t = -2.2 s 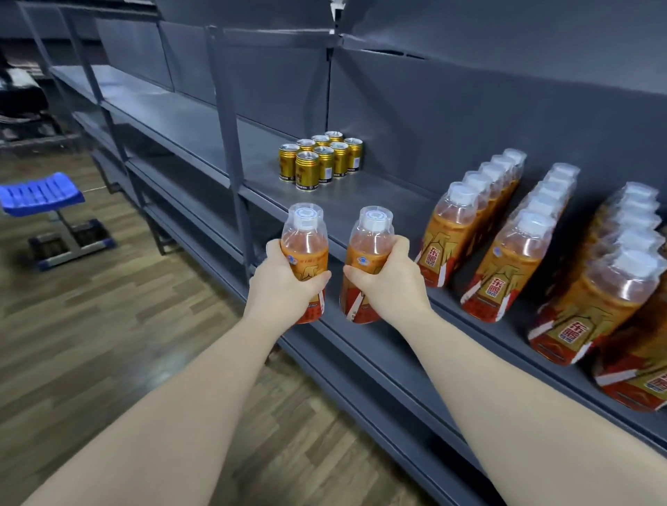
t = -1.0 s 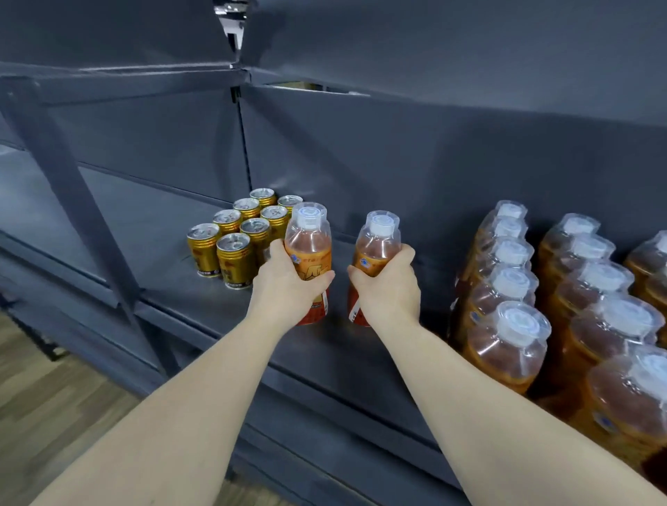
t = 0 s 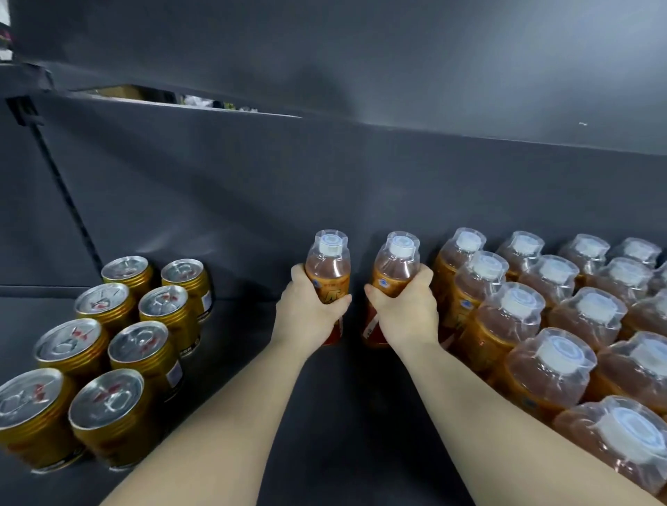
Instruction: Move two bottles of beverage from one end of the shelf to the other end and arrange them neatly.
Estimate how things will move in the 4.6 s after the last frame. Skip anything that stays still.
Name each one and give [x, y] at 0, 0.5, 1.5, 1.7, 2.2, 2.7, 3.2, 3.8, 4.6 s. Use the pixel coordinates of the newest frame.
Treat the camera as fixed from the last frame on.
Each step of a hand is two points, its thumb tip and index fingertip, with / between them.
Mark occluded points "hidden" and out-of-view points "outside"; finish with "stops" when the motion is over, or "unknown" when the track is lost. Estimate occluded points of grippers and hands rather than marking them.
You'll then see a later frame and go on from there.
orange drink bottle with clear cap: [328, 287] [331, 280] [335, 272] stops
left hand: [351, 295]/[316, 269] [352, 300]/[311, 269] [351, 294]/[313, 264] [350, 297]/[313, 266] [342, 310]/[298, 274] [348, 350]/[317, 312] [362, 468]/[319, 406] outside outside
right hand: [369, 282]/[411, 264] [368, 294]/[409, 277] [370, 295]/[408, 277] [369, 295]/[406, 277] [369, 310]/[413, 289] [363, 350]/[379, 316] [390, 461]/[395, 401] outside/[413, 487] outside

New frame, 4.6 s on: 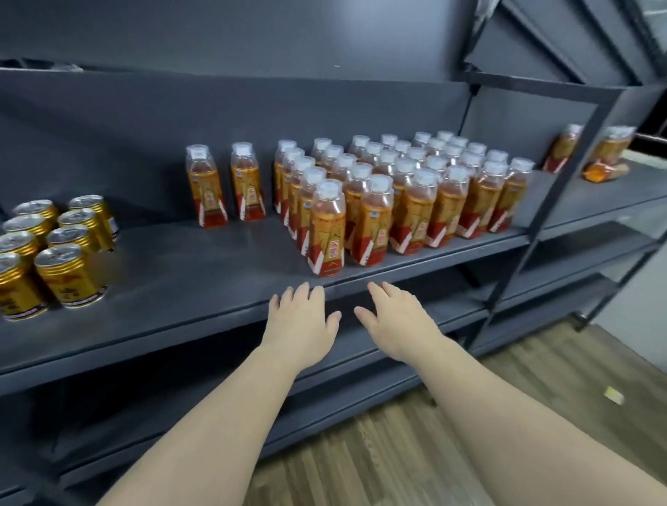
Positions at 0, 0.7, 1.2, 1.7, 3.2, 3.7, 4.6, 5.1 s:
left hand: [336, 309]/[320, 293] [562, 301]/[535, 283] [651, 294]/[625, 282] [655, 251]/[633, 245] [610, 179]/[593, 170] [590, 172]/[572, 165] [625, 176]/[610, 165] [618, 175]/[607, 159]
right hand: [358, 304]/[372, 279] [606, 309]/[614, 299] outside outside [635, 181]/[638, 177] [616, 167]/[616, 166] [637, 168]/[639, 167] [633, 172]/[635, 171]

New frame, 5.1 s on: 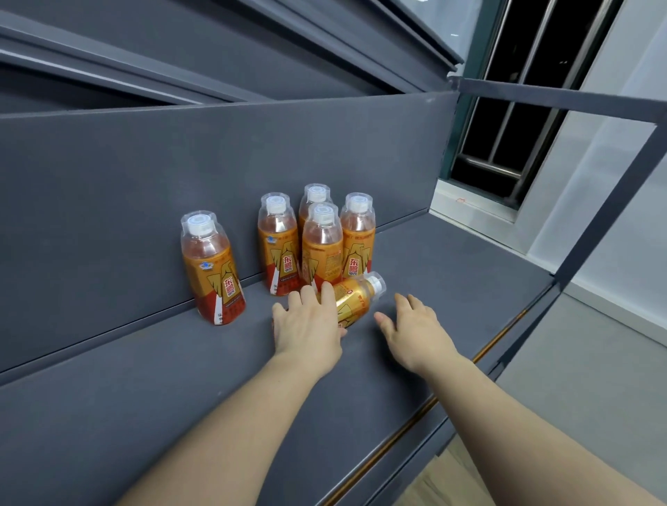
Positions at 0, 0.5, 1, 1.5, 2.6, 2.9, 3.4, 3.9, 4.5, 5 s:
orange drink bottle with clear cap: [342, 304] [289, 293] [247, 314] [197, 319] [133, 311] [135, 310] [134, 309] [113, 339] outside hidden
orange drink bottle with clear cap: [212, 268] [212, 268] [212, 268] [212, 268] [213, 269] [213, 268] [207, 276] [184, 320] outside hidden
left hand: [346, 324]/[325, 278] [300, 319]/[256, 272] [282, 339]/[218, 299] [227, 339]/[168, 311] [170, 325]/[98, 303] [170, 324]/[100, 303] [164, 321]/[100, 306] [144, 358]/[72, 337] outside unknown
right hand: [379, 311]/[397, 294] [333, 309]/[345, 299] [300, 318]/[315, 295] [243, 316]/[263, 273] [191, 289]/[225, 255] [191, 288]/[225, 255] [187, 290]/[219, 263] [155, 341]/[200, 300] outside/[158, 473] unknown

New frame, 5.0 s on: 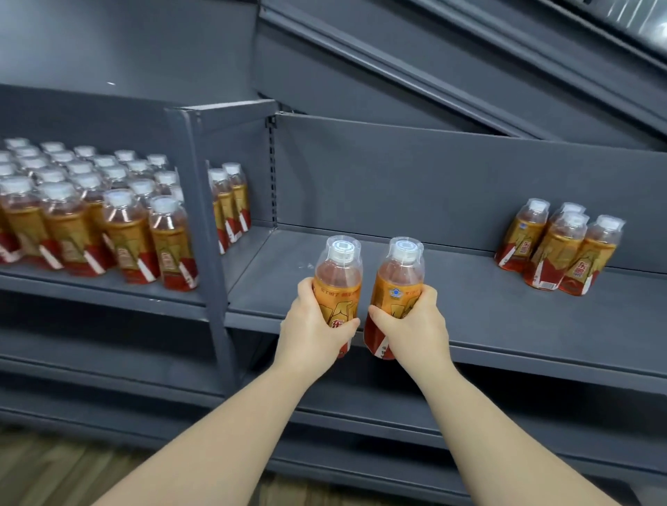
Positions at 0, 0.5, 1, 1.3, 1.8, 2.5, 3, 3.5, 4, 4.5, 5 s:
orange drink bottle with clear cap: [337, 296] [139, 338] outside outside outside outside outside outside outside outside outside
orange drink bottle with clear cap: [395, 297] [198, 333] outside outside outside outside outside outside outside outside outside
left hand: [359, 316]/[322, 281] [183, 354]/[141, 318] outside outside outside outside outside outside outside outside outside
right hand: [369, 303]/[407, 290] [198, 336]/[239, 317] [3, 341]/[59, 313] outside outside outside outside outside outside/[1, 177] outside/[30, 179] [1, 193]/[34, 184]

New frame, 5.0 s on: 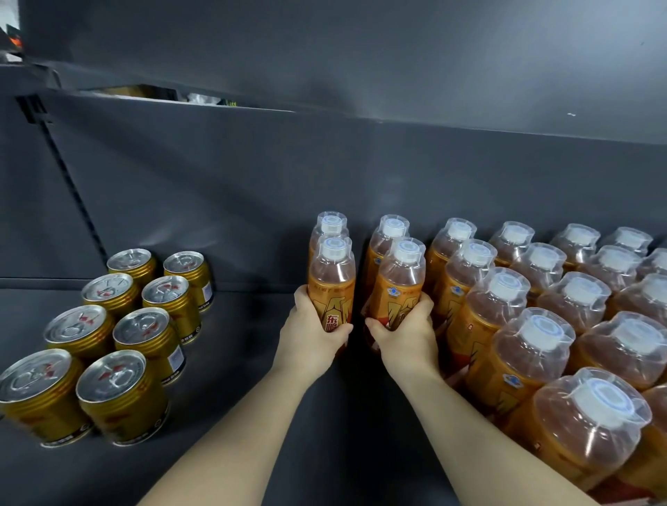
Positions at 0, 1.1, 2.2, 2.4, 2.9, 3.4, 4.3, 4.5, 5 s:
left hand: [351, 323]/[311, 284] [349, 322]/[311, 285] [344, 391]/[309, 336] [362, 474]/[324, 396] outside outside unknown
right hand: [368, 316]/[414, 293] [364, 315]/[413, 295] [381, 399]/[397, 349] [397, 471]/[404, 401] outside/[450, 503] outside unknown

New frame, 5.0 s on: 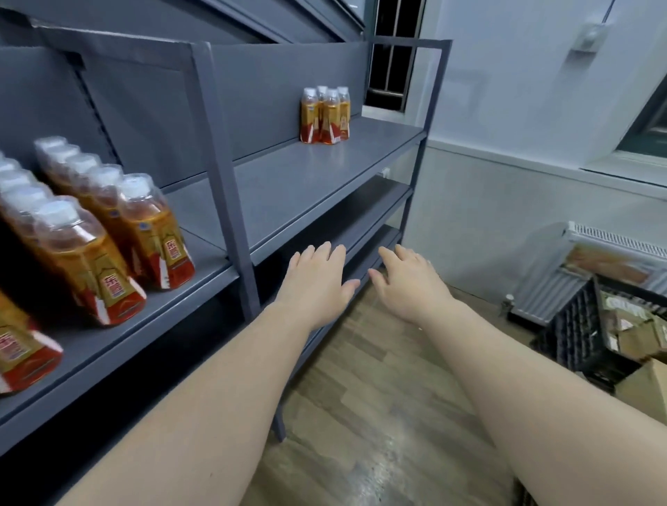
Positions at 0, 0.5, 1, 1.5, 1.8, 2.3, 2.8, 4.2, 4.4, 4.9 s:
orange drink bottle with clear cap: [343, 114] [343, 114] [343, 114] [343, 114] [343, 114] [343, 114] [343, 114] [343, 114] [345, 113] [358, 116]
left hand: [355, 277]/[338, 256] [379, 229]/[366, 209] [402, 187]/[389, 181] [379, 158]/[364, 147] [367, 146]/[353, 135] [361, 134]/[346, 125] [353, 132]/[336, 123] [342, 125]/[323, 119] [342, 124]/[321, 118] [352, 128]/[332, 123]
right hand: [371, 268]/[381, 251] [392, 225]/[400, 212] [421, 182]/[422, 173] [394, 156]/[395, 148] [382, 143]/[383, 137] [370, 130]/[368, 124] [363, 128]/[360, 120] [340, 123]/[341, 114] [341, 123]/[343, 113] [355, 126]/[354, 115]

